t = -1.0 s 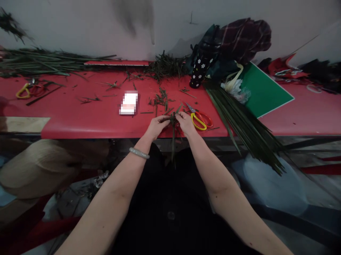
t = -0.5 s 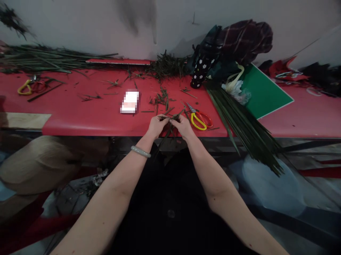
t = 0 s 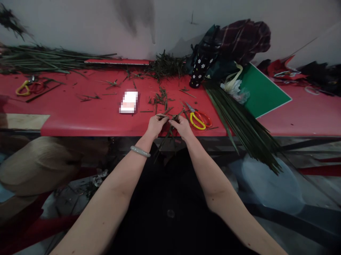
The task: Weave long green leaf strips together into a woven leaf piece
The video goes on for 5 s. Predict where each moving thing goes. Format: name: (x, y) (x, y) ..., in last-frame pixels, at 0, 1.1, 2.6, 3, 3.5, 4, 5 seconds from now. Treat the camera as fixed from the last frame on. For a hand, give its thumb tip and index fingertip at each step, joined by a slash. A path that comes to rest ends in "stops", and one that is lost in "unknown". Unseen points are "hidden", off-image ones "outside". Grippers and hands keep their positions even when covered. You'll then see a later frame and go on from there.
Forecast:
woven green leaf piece: (171, 119) (172, 119) (171, 119) (171, 118) (169, 114) (173, 110) (175, 116)
left hand: (169, 118)/(168, 118) (170, 120)/(169, 120) (171, 121)/(169, 118) (171, 119)/(170, 117) (167, 114)/(168, 113) (157, 111)/(155, 105) (160, 114)/(160, 111)
right hand: (169, 121)/(170, 120) (171, 120)/(170, 119) (175, 116)/(175, 121) (174, 117)/(173, 120) (174, 110)/(176, 113) (178, 101)/(178, 102) (226, 129)/(223, 126)

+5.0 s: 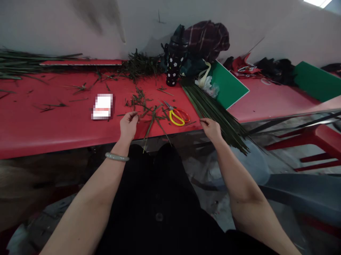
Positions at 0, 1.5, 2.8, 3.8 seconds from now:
bundle of long green leaves: (213, 113) (213, 113) (205, 116) (202, 118)
right hand: (202, 123)/(199, 120) (211, 116)/(214, 111) (214, 114)/(215, 113) unknown

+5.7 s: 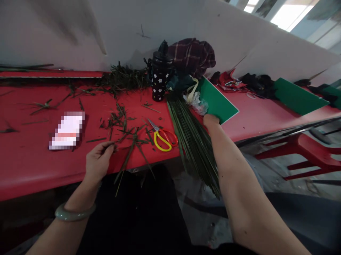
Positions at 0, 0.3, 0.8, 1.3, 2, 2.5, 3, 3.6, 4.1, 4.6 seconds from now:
short green leaf strip: hidden hidden (162, 120) (115, 133) (117, 129) (128, 127) (130, 127) (128, 128) (126, 132) (129, 131)
left hand: (114, 146)/(114, 142) (113, 146)/(114, 143) (114, 146)/(115, 143) (113, 146)/(117, 147) (112, 140)/(116, 146) (124, 141)/(127, 140) (123, 140)/(126, 142) (125, 143)/(127, 143) (119, 139)/(120, 139) (125, 142)/(127, 143)
right hand: (204, 120)/(205, 120) (204, 119)/(202, 118) (160, 111)/(164, 113) (109, 137)/(115, 137) (116, 136)/(120, 136) (127, 131)/(130, 132) (128, 130)/(130, 133) (126, 131)/(129, 133) (123, 137)/(122, 138) (128, 132)/(129, 133)

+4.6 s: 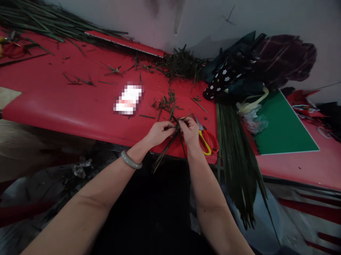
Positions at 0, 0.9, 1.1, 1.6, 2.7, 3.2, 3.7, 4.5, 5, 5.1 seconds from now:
short green leaf strip: (181, 120) (176, 114) (181, 115) (176, 125) (186, 117) (206, 107) hidden hidden hidden hidden
left hand: (175, 130)/(176, 131) (173, 127)/(170, 128) (174, 129)/(171, 130) (170, 121)/(171, 127) (174, 128)/(174, 130) stops
right hand: (180, 121)/(179, 121) (184, 121)/(183, 116) (180, 124)/(174, 118) (177, 125)/(171, 121) (190, 116)/(190, 119) (205, 108)/(204, 107) (224, 115)/(224, 112) (253, 133)/(253, 133) (243, 136)/(243, 137) (242, 138)/(242, 138)

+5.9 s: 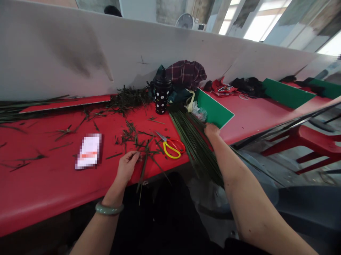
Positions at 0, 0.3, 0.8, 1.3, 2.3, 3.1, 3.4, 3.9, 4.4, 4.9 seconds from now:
bundle of long green leaves: (195, 141) (195, 141) (195, 141) (195, 141) (199, 143) (200, 142) (201, 142) (203, 143) (202, 144) (199, 144)
right hand: (205, 128)/(206, 126) (203, 126)/(205, 125) (208, 126)/(207, 124) (205, 128)/(205, 128) (182, 128)/(183, 127) (189, 131)/(192, 126) (190, 128)/(193, 125) (192, 132)/(190, 131) (193, 130)/(189, 126) (205, 130)/(205, 130)

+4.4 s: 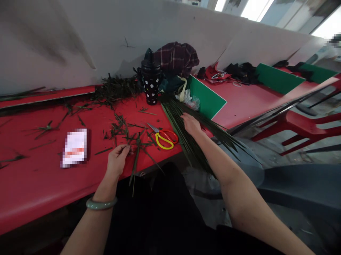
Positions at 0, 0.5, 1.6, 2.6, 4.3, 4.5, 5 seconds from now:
long green leaf strip: hidden (195, 117) (148, 144) (126, 140) (123, 143) stops
right hand: (185, 120)/(181, 116) (198, 119)/(198, 119) (144, 156)/(141, 156) (127, 139)/(131, 139) (175, 112)/(176, 106) (174, 126)/(172, 121) (150, 130)/(147, 128)

